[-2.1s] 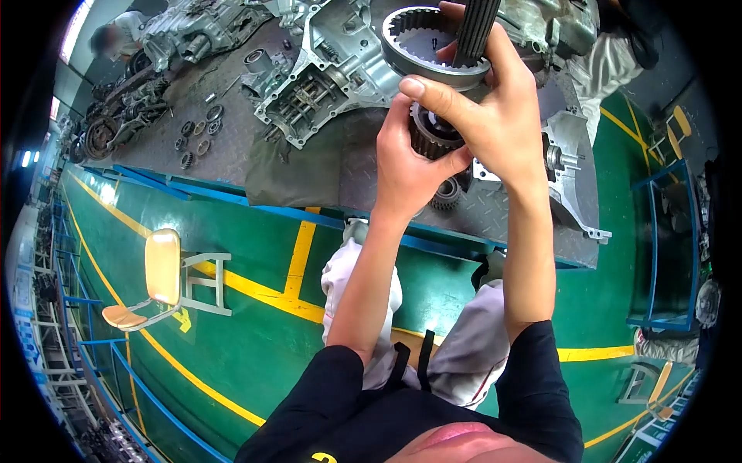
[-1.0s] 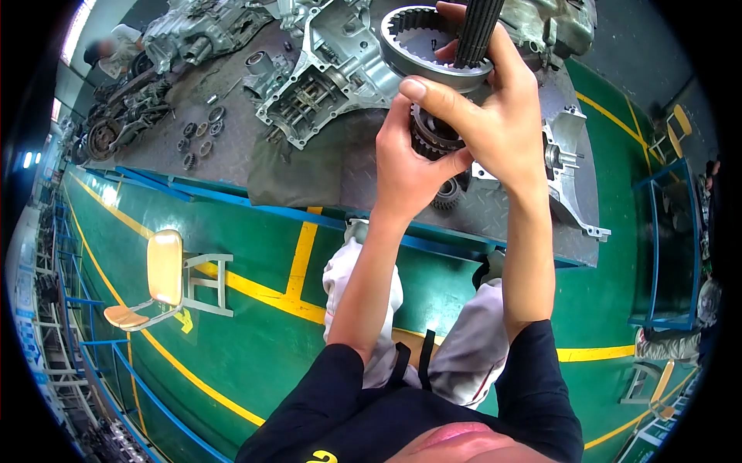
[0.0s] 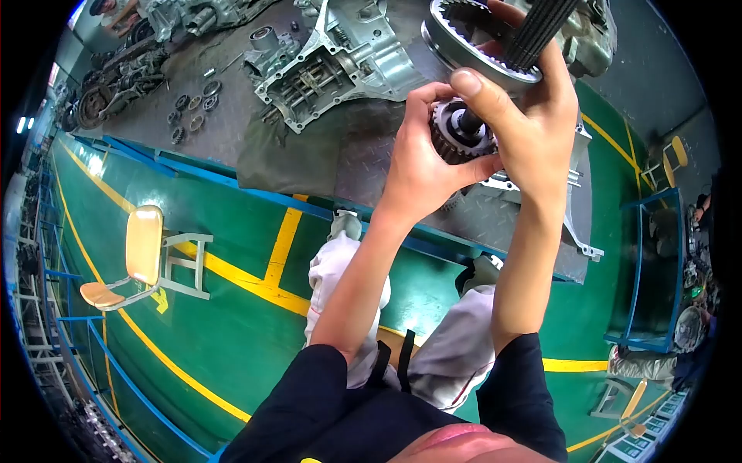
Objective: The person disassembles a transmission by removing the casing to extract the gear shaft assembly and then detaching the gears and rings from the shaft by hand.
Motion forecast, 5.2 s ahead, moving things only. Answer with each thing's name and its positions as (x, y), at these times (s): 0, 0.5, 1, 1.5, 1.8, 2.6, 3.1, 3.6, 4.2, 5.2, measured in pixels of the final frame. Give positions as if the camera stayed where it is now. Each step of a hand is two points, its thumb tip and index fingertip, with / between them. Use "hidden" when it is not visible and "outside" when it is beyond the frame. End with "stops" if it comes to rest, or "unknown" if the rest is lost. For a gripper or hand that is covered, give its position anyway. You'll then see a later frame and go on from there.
splined gear shaft assembly: (466, 125) (465, 126) (468, 132) (474, 132) (472, 137) (473, 131) (470, 131) (470, 132) (469, 132) (486, 104)
large steel synchronizer sleeve: (481, 44) (476, 48) (487, 42) (505, 46) (504, 53) (511, 42) (507, 39) (502, 42) (501, 43) (465, 99)
left hand: (504, 163)/(452, 90) (480, 159)/(457, 97) (497, 170)/(458, 104) (459, 159)/(459, 87) (472, 178)/(473, 108) (488, 171)/(453, 99) (493, 166)/(443, 100) (497, 167)/(440, 103) (501, 171)/(437, 102) (492, 159)/(442, 98)
right hand: (434, 88)/(501, 6) (446, 82)/(486, 12) (461, 75)/(494, 34) (490, 79)/(513, 45) (499, 92)/(517, 44) (503, 68)/(519, 39) (498, 64)/(514, 33) (494, 60)/(512, 33) (478, 68)/(509, 40) (449, 146)/(487, 55)

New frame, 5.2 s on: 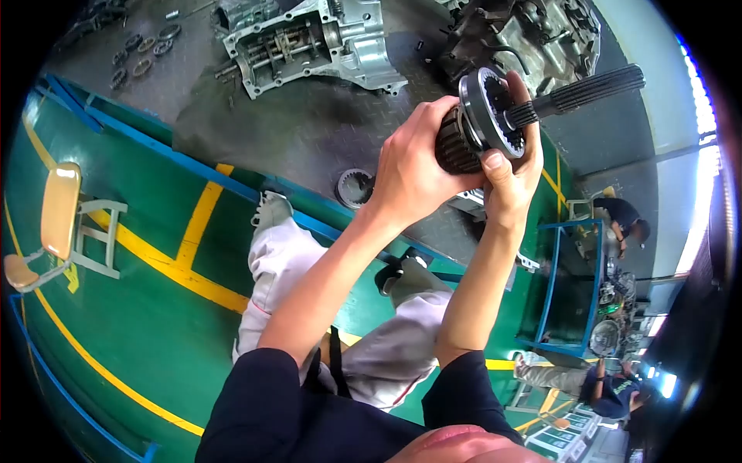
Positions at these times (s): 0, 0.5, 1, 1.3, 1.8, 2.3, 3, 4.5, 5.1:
splined gear shaft assembly: (499, 122) (461, 103) (458, 100) (462, 110) (458, 121) (454, 125) (466, 147) (462, 139) (462, 139)
large steel synchronizer sleeve: (493, 113) (466, 109) (457, 106) (466, 113) (464, 126) (455, 119) (466, 134) stops
left hand: (485, 172)/(458, 102) (466, 152)/(427, 83) (460, 150)/(426, 83) (465, 161)/(441, 90) (461, 179)/(448, 100) (451, 189)/(434, 88) (449, 199)/(455, 104) (435, 192)/(450, 101) (432, 193)/(452, 105)
right hand: (484, 155)/(514, 79) (460, 147)/(492, 84) (430, 148)/(515, 73) (438, 162)/(516, 74) (441, 183)/(497, 69) (447, 182)/(474, 56) (486, 209)/(466, 58) (476, 212)/(465, 65) (476, 215)/(460, 64)

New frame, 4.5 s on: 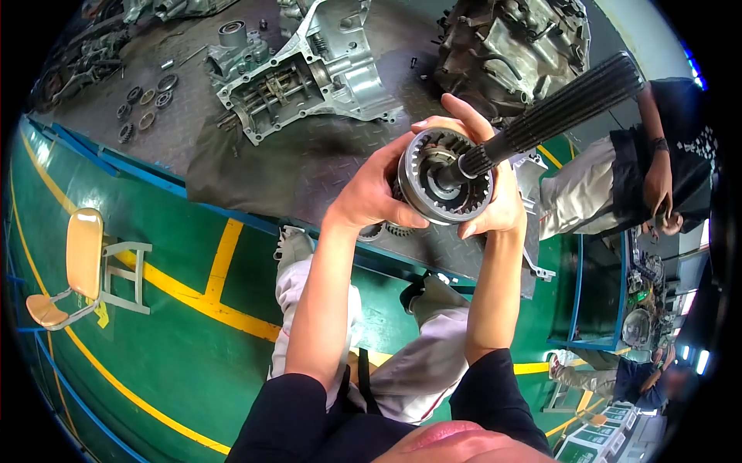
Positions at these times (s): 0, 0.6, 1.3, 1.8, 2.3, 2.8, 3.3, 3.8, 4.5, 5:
splined gear shaft assembly: (452, 174) (452, 174) (456, 177) (460, 183) (462, 165) (479, 180) (450, 156) (451, 158) (448, 164) (428, 158)
large steel synchronizer sleeve: (446, 175) (443, 175) (440, 176) (453, 183) (444, 166) (634, 133) (513, 253) (469, 270) stops
left hand: (428, 233)/(438, 133) (426, 234)/(441, 137) (428, 237)/(443, 137) (435, 241)/(451, 138) (442, 220)/(449, 134) (468, 229)/(475, 149) (453, 201)/(451, 131) (454, 200)/(451, 131) (448, 209)/(451, 145) (429, 200)/(430, 136)
right hand: (464, 254)/(445, 95) (463, 257)/(441, 95) (460, 241)/(452, 117) (452, 236)/(487, 166) (420, 208)/(486, 109) (659, 137)/(642, 85) (505, 265)/(525, 227) (452, 257)/(468, 237) (589, 88)/(575, 13) (458, 248)/(488, 215)

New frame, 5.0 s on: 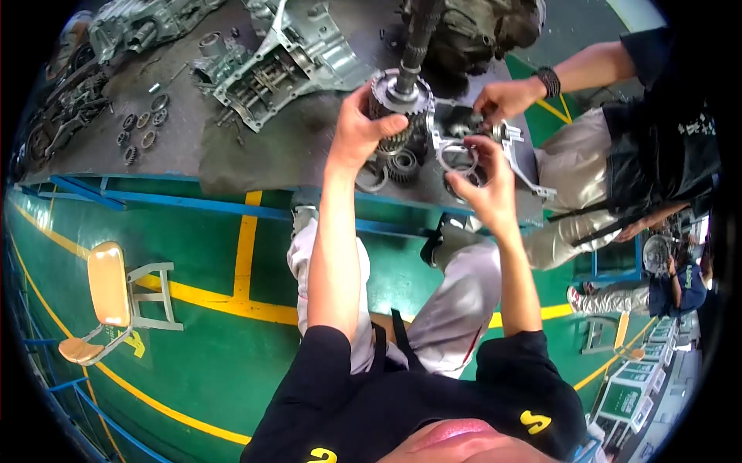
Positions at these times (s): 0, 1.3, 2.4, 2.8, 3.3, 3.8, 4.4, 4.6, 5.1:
splined gear shaft assembly: (401, 93) (407, 109) (426, 105) (435, 110) (433, 105) (419, 96) stops
large steel synchronizer sleeve: (464, 185) (566, 36) (414, 101) (417, 104) (426, 102) (422, 101) (407, 99) (405, 99) (414, 102)
thin brass ring: (457, 156) (430, 178) stops
left hand: (409, 121)/(401, 78) (407, 148)/(405, 88) (422, 146)/(417, 96) (429, 147)/(426, 95) (424, 150)/(426, 94) (415, 143)/(411, 82) stops
right hand: (452, 170)/(471, 137) (519, 96)/(608, 6) (396, 146)/(429, 55) (409, 142)/(438, 50) (425, 138)/(445, 49) (417, 138)/(444, 47) (404, 138)/(431, 44) (402, 136)/(429, 49) (407, 140)/(420, 73)

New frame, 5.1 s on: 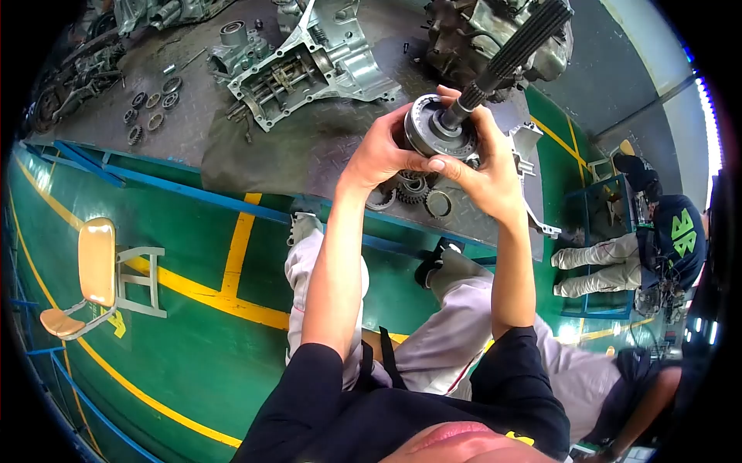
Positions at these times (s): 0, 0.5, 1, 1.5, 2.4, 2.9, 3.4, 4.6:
splined gear shaft assembly: (448, 122) (438, 120) (423, 115) (409, 111) (435, 118) (436, 118) (432, 117) (404, 123)
large steel synchronizer sleeve: (442, 128) (440, 131) (422, 120) (408, 116) (433, 128) (434, 127) (431, 122) (404, 123)
thin brass ring: (437, 203) (437, 203) (437, 203) (440, 209) (443, 123) (433, 120) (432, 113) (395, 109)
left hand: (439, 169)/(437, 108) (438, 176)/(433, 112) (437, 160)/(433, 122) (428, 153)/(421, 116) (448, 171)/(440, 116) (448, 170)/(437, 115) (445, 163)/(435, 124) (424, 159)/(415, 120)
right hand: (427, 167)/(450, 98) (432, 164)/(447, 103) (461, 204)/(468, 196) (438, 221)/(451, 201) (451, 161)/(457, 99) (435, 173)/(467, 96) (422, 201)/(459, 152) (378, 213)/(396, 166)

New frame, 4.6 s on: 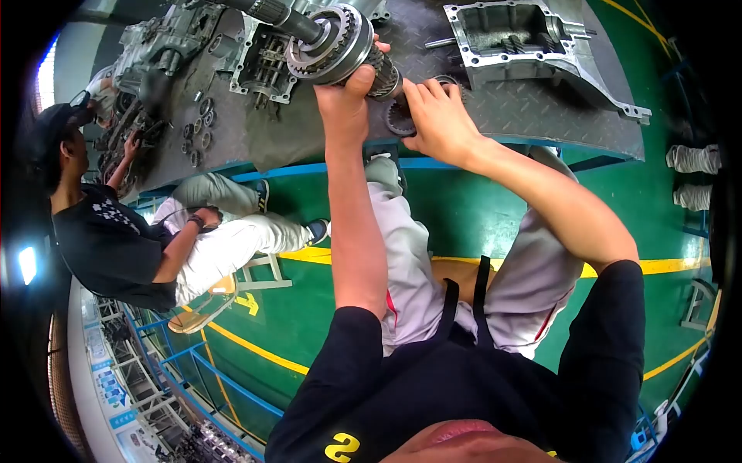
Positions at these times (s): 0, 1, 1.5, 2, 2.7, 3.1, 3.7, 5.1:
splined gear shaft assembly: (330, 44) (342, 42) (334, 45) (369, 39) (370, 37) (379, 26) (342, 36) (272, 65)
large steel synchronizer sleeve: (330, 44) (333, 38) (329, 43) (366, 35) (367, 35) (379, 26) (342, 38) (274, 69)
thin brass ring: (318, 37) (322, 31) (319, 34) hidden hidden hidden (338, 28) (268, 62)
dark toothed ring: (402, 117) (408, 101) (406, 112) stops
left hand: (369, 68)/(356, 31) (366, 58)/(358, 29) (363, 52)/(351, 28) (401, 49)/(378, 23) (401, 57)/(382, 33) (425, 59)/(369, 26) (389, 56)/(320, 34) (310, 75)/(278, 64)
right hand: (412, 138)/(405, 81) (407, 120)/(406, 70) (406, 122)/(407, 89) (402, 100)/(401, 90) (406, 103)/(403, 88) (420, 127)/(412, 94) (406, 130)/(396, 91) (389, 121)/(392, 78)

